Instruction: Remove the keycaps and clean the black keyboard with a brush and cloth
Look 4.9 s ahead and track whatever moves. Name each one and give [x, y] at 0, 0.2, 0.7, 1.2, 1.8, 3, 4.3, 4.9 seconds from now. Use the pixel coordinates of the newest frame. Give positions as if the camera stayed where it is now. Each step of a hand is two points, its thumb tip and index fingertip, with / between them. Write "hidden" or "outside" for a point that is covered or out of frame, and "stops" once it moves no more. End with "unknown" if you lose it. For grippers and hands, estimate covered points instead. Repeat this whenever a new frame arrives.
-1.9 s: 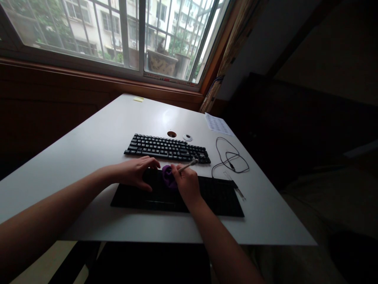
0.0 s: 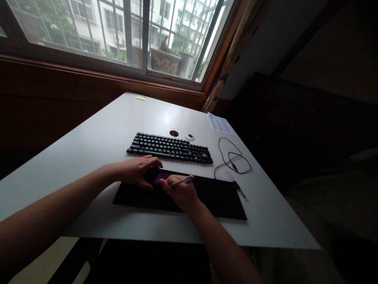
purple cloth: [160, 181] [160, 181] [159, 183] [164, 185] [171, 190] [159, 185] [168, 188] [168, 189]
white-handled cleaning brush: [180, 182] [180, 183] [178, 182] [186, 177] [193, 174] [187, 187] [191, 188] [191, 188]
right hand: [162, 180]/[169, 191] [160, 182]/[168, 192] [159, 184]/[167, 194] [167, 182]/[175, 193] [176, 181]/[185, 194] [158, 196]/[159, 195] [175, 187]/[179, 196] [175, 188]/[174, 193]

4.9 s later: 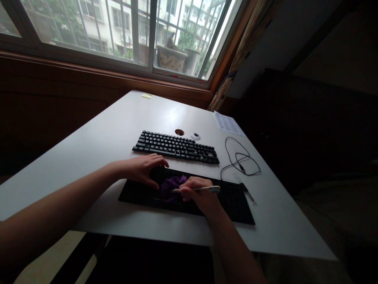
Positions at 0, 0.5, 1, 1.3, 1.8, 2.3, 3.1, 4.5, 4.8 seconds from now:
purple cloth: [173, 189] [173, 189] [173, 188] [172, 189] [165, 189] [174, 192] [196, 198] [201, 201] [202, 202]
white-handled cleaning brush: [197, 189] [200, 200] [198, 198] [196, 195] [186, 197] [203, 199] [240, 209] [247, 213] [250, 218]
left hand: [157, 189]/[167, 169] [159, 179]/[165, 170] [159, 177]/[167, 170] stops
right hand: [180, 189]/[180, 193] [186, 202]/[182, 198] [182, 198]/[179, 195] [182, 197]/[180, 194] [171, 199]/[167, 194] [187, 200]/[182, 198] [221, 207]/[216, 203] [229, 210]/[226, 208] [233, 213]/[228, 211]

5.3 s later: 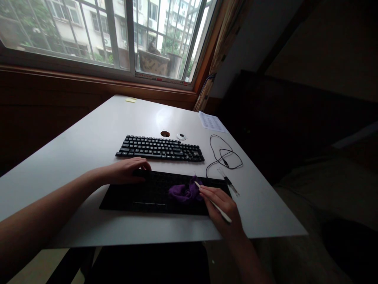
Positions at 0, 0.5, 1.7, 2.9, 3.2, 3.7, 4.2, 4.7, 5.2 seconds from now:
white-handled cleaning brush: [213, 202] [206, 200] [215, 208] [203, 196] [200, 196] [195, 194] [198, 198] [202, 192] [190, 199]
right hand: [206, 198]/[198, 191] [202, 195]/[194, 188] [204, 199]/[200, 194] [197, 189]/[192, 189] [193, 190]/[187, 187] [191, 187]/[185, 183] [190, 188]/[186, 188] [191, 186]/[187, 184] [185, 189]/[180, 187]

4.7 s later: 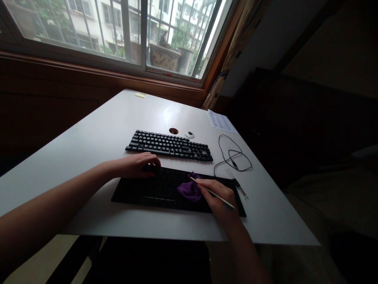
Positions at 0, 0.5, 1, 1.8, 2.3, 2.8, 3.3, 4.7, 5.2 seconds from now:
purple cloth: [190, 188] [188, 188] [187, 187] [186, 186] [185, 186] [186, 185] [185, 188] [190, 189] [202, 189]
white-handled cleaning brush: [212, 192] [200, 199] [197, 196] [201, 195] [197, 192] [196, 195] [198, 190] [219, 192] [248, 202]
right hand: [201, 186]/[197, 183] [194, 188]/[189, 186] [194, 188]/[187, 181] [193, 189]/[185, 185] [191, 187]/[184, 182] [192, 187]/[185, 185] [190, 187]/[183, 182] [207, 186]/[202, 186] [231, 193]/[228, 191]

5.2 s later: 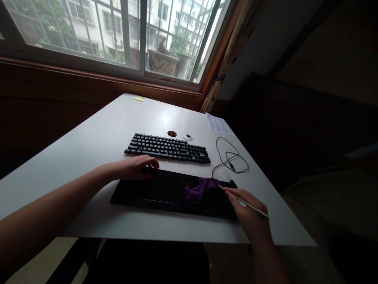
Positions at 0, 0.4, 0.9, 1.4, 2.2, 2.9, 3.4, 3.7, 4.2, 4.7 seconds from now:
purple cloth: [200, 190] [195, 192] [192, 191] [194, 191] [183, 191] [180, 192] stops
white-handled cleaning brush: [243, 202] [223, 206] [223, 188] [229, 198] [213, 198] [201, 190] [199, 181] [199, 182] [199, 185] [199, 189]
left hand: [151, 177]/[157, 169] [151, 177]/[156, 169] [150, 177]/[157, 170] [155, 171]/[155, 172] stops
right hand: [228, 194]/[224, 192] [209, 198]/[206, 195] [209, 184]/[205, 186] [212, 191]/[209, 196] [195, 195]/[193, 199] [186, 188]/[188, 196] [188, 181]/[191, 195] [188, 182]/[191, 196] [186, 186]/[189, 202] [186, 186]/[189, 202]

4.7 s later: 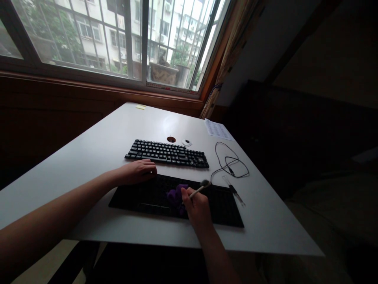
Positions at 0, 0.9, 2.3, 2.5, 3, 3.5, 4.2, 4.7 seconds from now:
purple cloth: [176, 196] [177, 196] [178, 196] [177, 198] [176, 199] [175, 197] [193, 197] [188, 198]
white-handled cleaning brush: [196, 192] [199, 190] [200, 193] [198, 192] [197, 193] [195, 194] [215, 193] [213, 202]
right hand: [183, 190]/[186, 206] [185, 189]/[187, 204] [186, 189]/[188, 203] [184, 190]/[188, 206] [183, 193]/[187, 209] [182, 192]/[184, 208] [202, 190]/[204, 206] [195, 198]/[196, 213]

